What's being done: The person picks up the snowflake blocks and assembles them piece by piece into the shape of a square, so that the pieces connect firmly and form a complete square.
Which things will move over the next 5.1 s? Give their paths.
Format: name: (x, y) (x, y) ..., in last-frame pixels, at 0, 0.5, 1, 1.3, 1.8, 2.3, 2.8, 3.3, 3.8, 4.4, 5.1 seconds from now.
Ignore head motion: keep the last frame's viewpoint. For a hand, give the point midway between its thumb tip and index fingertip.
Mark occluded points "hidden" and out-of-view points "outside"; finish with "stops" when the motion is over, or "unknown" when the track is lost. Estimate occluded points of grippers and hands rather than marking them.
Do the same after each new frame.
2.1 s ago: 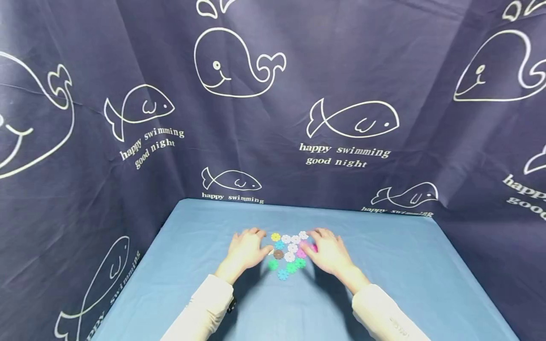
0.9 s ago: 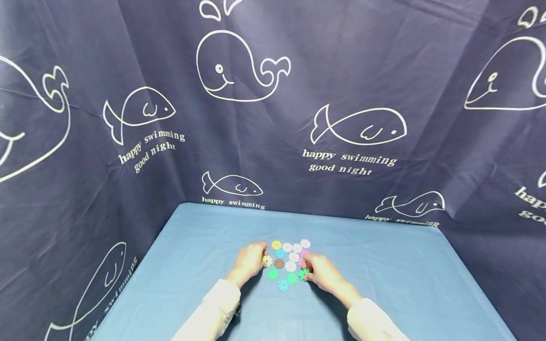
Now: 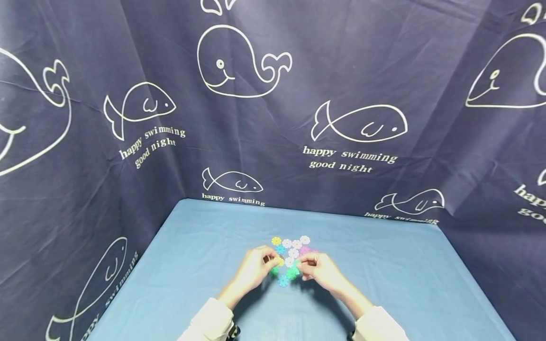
yellow snowflake block: (280, 261) (285, 263) (286, 263) (286, 263) (286, 266) (280, 257) (271, 250) (273, 254) hidden hidden hidden
green snowflake block: (295, 268) (293, 268) (293, 268) (292, 268) (291, 270) (288, 259) (280, 252) (281, 253) (283, 256) (284, 261) (282, 264)
blue snowflake block: (284, 280) (284, 280) (284, 280) (284, 280) (284, 280) (284, 280) (283, 280) (289, 274) (296, 260) (292, 262) (289, 265)
left hand: (285, 262) (289, 265) (292, 265) (291, 265) (290, 267) (285, 259) (277, 251) (279, 255) (282, 256) (284, 260) (282, 262)
right hand: (302, 266) (300, 264) (299, 264) (299, 265) (297, 267) (296, 258) (286, 283) (296, 274) (302, 261) (300, 264) (297, 267)

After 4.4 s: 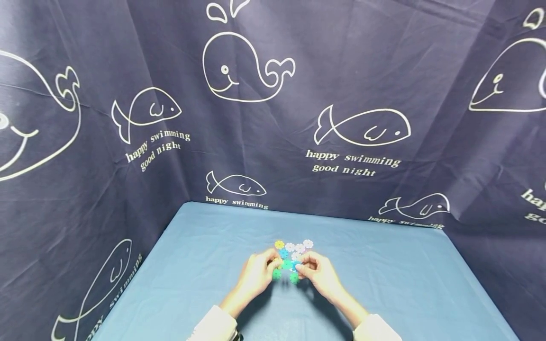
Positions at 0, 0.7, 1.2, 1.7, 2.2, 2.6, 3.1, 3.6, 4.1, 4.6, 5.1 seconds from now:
yellow snowflake block: hidden hidden hidden (269, 262) (267, 263) hidden hidden hidden hidden hidden (274, 305)
green snowflake block: (287, 264) (285, 268) (285, 269) (276, 262) (276, 264) (279, 262) (281, 263) (283, 263) (283, 266) (288, 271) (281, 296)
blue snowflake block: (295, 266) (292, 269) (292, 269) (286, 260) (285, 263) (288, 263) (290, 263) (291, 264) (292, 266) (296, 270) (287, 270)
green snowflake block: (293, 278) (293, 278) (293, 278) (294, 278) (298, 280) (301, 266) (299, 266) (299, 265) (299, 269) (304, 270) (291, 280)
left hand: (287, 264) (285, 266) (284, 267) (276, 262) (275, 263) (278, 262) (280, 262) (282, 263) (282, 264) (287, 267) (290, 277)
right hand: (302, 268) (300, 271) (298, 271) (299, 279) (301, 280) (305, 263) (302, 262) (303, 264) (303, 265) (304, 264) (290, 273)

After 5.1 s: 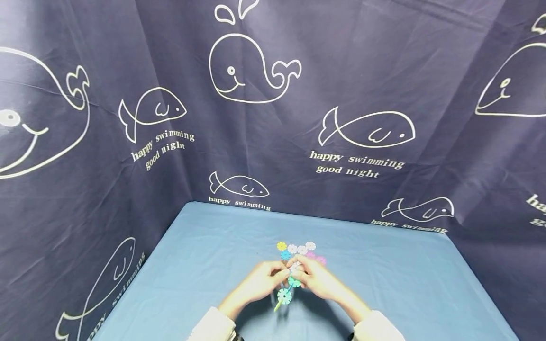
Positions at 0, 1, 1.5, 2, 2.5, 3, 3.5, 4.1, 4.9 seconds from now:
yellow snowflake block: (277, 306) (267, 292) (266, 292) (269, 296) (274, 299) (271, 301) (244, 291) (250, 296) (268, 302)
green snowflake block: (284, 296) (271, 280) (271, 282) (275, 286) (277, 287) (275, 289) (245, 280) (252, 285) (270, 290)
blue snowflake block: (290, 271) (272, 271) (273, 273) (278, 276) hidden hidden hidden hidden hidden
green snowflake block: (294, 281) (275, 263) (277, 265) (281, 267) (282, 269) (280, 272) (248, 264) (255, 267) (275, 272)
white snowflake block: hidden (296, 272) (298, 283) (295, 267) (290, 270) (288, 272) (257, 263) (265, 267) (284, 272)
green snowflake block: (279, 275) (279, 275) (279, 275) hidden hidden hidden (277, 275) (285, 288) (298, 276)
left hand: (294, 278) (276, 266) (278, 267) (282, 268) (285, 270) (283, 272) (251, 265) (259, 268) (279, 273)
right hand: (294, 274) (303, 273) (305, 284) (302, 271) (296, 274) (294, 277) (282, 279) (288, 293) (304, 276)

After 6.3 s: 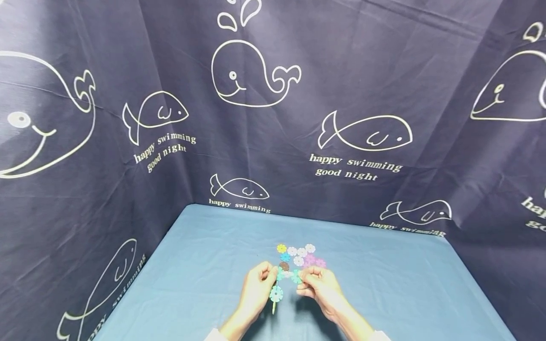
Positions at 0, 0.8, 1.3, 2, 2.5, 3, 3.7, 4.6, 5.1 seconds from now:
yellow snowflake block: (274, 307) (279, 311) (289, 329) (285, 333) (287, 333) (287, 334) stops
green snowflake block: (276, 295) (280, 299) (284, 314) (280, 319) (281, 319) (281, 320) (280, 321) (279, 323) (280, 332)
blue snowflake block: hidden hidden hidden (277, 309) (278, 309) (278, 309) (278, 309) (276, 312) (276, 320)
green snowflake block: (280, 275) (283, 278) (279, 295) (272, 299) (274, 300) (273, 300) (273, 301) (274, 303) (271, 310)
white snowflake block: (288, 275) (291, 277) (286, 283) (279, 292) (280, 292) (281, 293) hidden hidden hidden
green snowflake block: (296, 277) (298, 278) (293, 285) (287, 287) (289, 287) (289, 289) (290, 291) (292, 295) (289, 299)
pink snowflake block: (321, 263) (321, 263) (321, 263) (320, 264) (323, 267) (305, 281) (301, 287) (300, 292) (297, 291)
left hand: (280, 276) (285, 280) (295, 284) (292, 288) (293, 288) (294, 289) (294, 290) (296, 295) (296, 296)
right hand: (305, 278) (306, 280) (299, 284) (328, 265) (328, 269) (312, 283) (306, 290) stops

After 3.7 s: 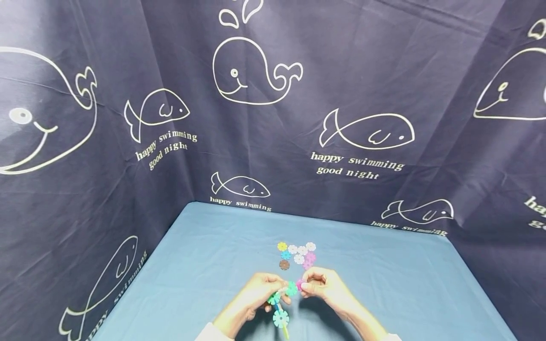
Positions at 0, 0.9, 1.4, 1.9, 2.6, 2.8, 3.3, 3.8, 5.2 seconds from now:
green snowflake block: (281, 318) (279, 321) (281, 329) (279, 324) (281, 326) (280, 325) (280, 328) (278, 327) (286, 334)
blue snowflake block: (278, 307) (277, 309) (276, 318) (273, 315) (275, 316) (274, 315) (274, 317) (273, 317) (278, 332)
green snowflake block: (274, 298) (274, 301) (271, 308) (266, 305) (268, 307) (268, 306) (268, 307) (268, 307) (267, 326)
white snowflake block: hidden hidden hidden (274, 296) (275, 297) hidden hidden hidden (271, 314)
green snowflake block: (291, 289) (292, 293) (289, 296) (281, 292) (284, 292) (283, 291) (285, 294) (285, 295) (276, 302)
pink snowflake block: (301, 285) (301, 290) (298, 289) (288, 281) (290, 282) (290, 282) (292, 284) (293, 287) (280, 292)
pink snowflake block: (309, 264) (309, 264) (309, 264) (309, 265) (313, 282) (306, 279) (301, 277) (300, 281) (284, 282)
right hand: (307, 288) (306, 290) (303, 289) (312, 267) (314, 289) (309, 279) (305, 273) (302, 277) (302, 264)

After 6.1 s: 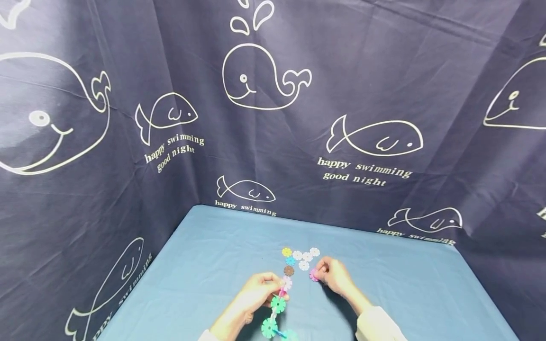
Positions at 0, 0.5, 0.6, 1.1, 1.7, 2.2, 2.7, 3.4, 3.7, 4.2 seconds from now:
yellow snowflake block: hidden (302, 339) (302, 340) hidden hidden (303, 340) (307, 340) (311, 340) outside hidden
green snowflake block: (290, 336) (293, 334) (294, 334) (298, 338) (300, 338) (292, 337) (302, 336) (299, 335) (300, 337) outside
blue snowflake block: (282, 334) (284, 331) (284, 331) (287, 334) (289, 335) (283, 332) (291, 334) (288, 335) (289, 337) outside
green snowflake block: (270, 328) (273, 326) (273, 326) (275, 329) (278, 331) (271, 327) (278, 329) (276, 334) (276, 335) (280, 338)
white snowflake block: (274, 315) (276, 313) (277, 314) (279, 317) (281, 319) (275, 316) (281, 317) (278, 321) (278, 322) (282, 325)
pink snowflake block: (316, 275) (305, 284) (304, 286) (300, 288) (298, 293) (297, 292) (298, 287) (290, 287) (292, 288) (295, 291)
white snowflake block: (305, 265) (305, 265) (305, 265) (305, 265) (305, 265) (305, 265) (305, 265) (304, 265) (308, 274) (315, 288)
right hand: (320, 276) (311, 286) (310, 287) (307, 290) (303, 293) (302, 292) (301, 289) (311, 276) (313, 286) (318, 292)

